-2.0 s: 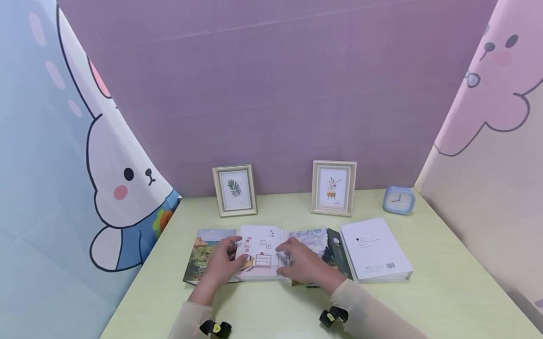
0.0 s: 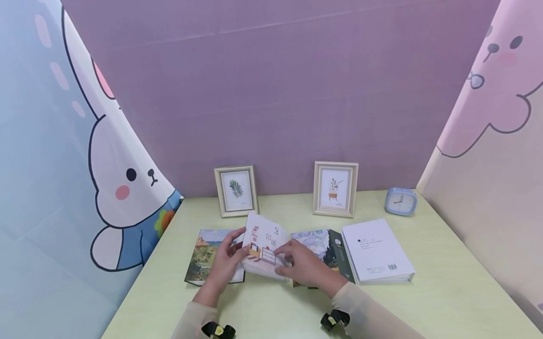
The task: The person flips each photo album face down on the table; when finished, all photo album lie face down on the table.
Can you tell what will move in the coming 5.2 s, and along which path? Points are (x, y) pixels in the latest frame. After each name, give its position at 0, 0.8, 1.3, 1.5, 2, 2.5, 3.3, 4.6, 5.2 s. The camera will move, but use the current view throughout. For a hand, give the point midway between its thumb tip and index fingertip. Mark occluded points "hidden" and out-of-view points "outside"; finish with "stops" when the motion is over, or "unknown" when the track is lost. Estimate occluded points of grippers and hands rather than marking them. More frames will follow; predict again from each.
pink and white illustrated photo album: (266, 247) (267, 246) (268, 247) (268, 247) (268, 248) (268, 248) (272, 247) (279, 249) (278, 250)
left hand: (246, 238) (247, 240) (250, 244) (250, 245) (254, 245) (254, 245) (262, 251) (268, 259) (268, 259)
right hand: (272, 263) (268, 256) (267, 253) (266, 253) (266, 251) (268, 247) (276, 239) (293, 242) (293, 246)

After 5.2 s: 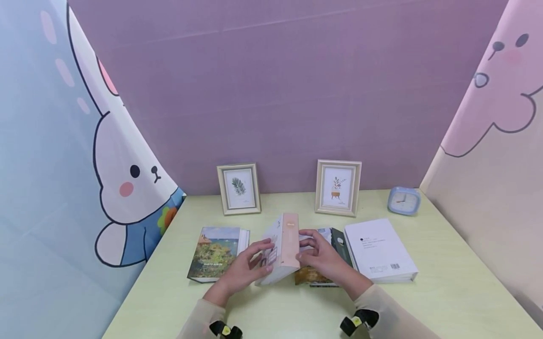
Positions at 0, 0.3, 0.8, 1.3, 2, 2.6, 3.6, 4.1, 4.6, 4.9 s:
left hand: (271, 257) (270, 257) (271, 258) (271, 258) (270, 258) (269, 258) (267, 257) (249, 245) (216, 234) (201, 234)
right hand: (296, 244) (295, 246) (295, 249) (295, 254) (294, 260) (293, 264) (293, 262) (286, 252) (269, 249) (262, 250)

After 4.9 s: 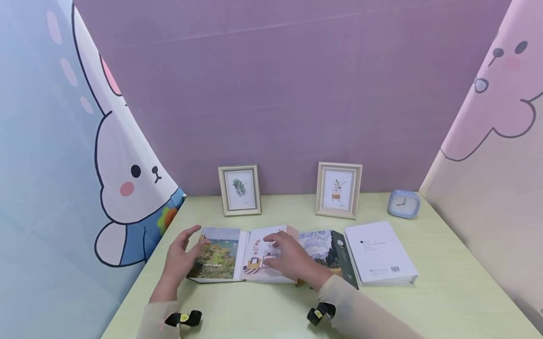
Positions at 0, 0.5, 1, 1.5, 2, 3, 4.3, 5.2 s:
green coastal landscape photo album: (218, 254) (218, 254) (218, 254) (219, 254) (220, 253) (219, 248) (225, 245) (231, 244)
left hand: (201, 235) (196, 238) (199, 242) (202, 244) (201, 243) (197, 235) (206, 238) (216, 239)
right hand: (262, 252) (251, 258) (241, 264) (234, 270) (232, 273) (230, 269) (225, 253) (230, 241)

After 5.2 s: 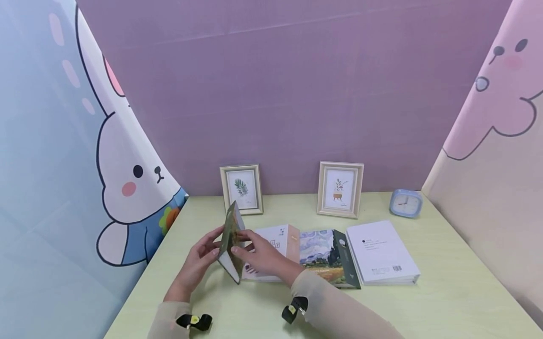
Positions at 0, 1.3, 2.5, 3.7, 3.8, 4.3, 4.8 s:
left hand: (218, 238) (224, 242) (224, 245) (224, 250) (224, 251) unknown
right hand: (232, 240) (239, 237) (242, 245) (239, 258) (239, 260) stops

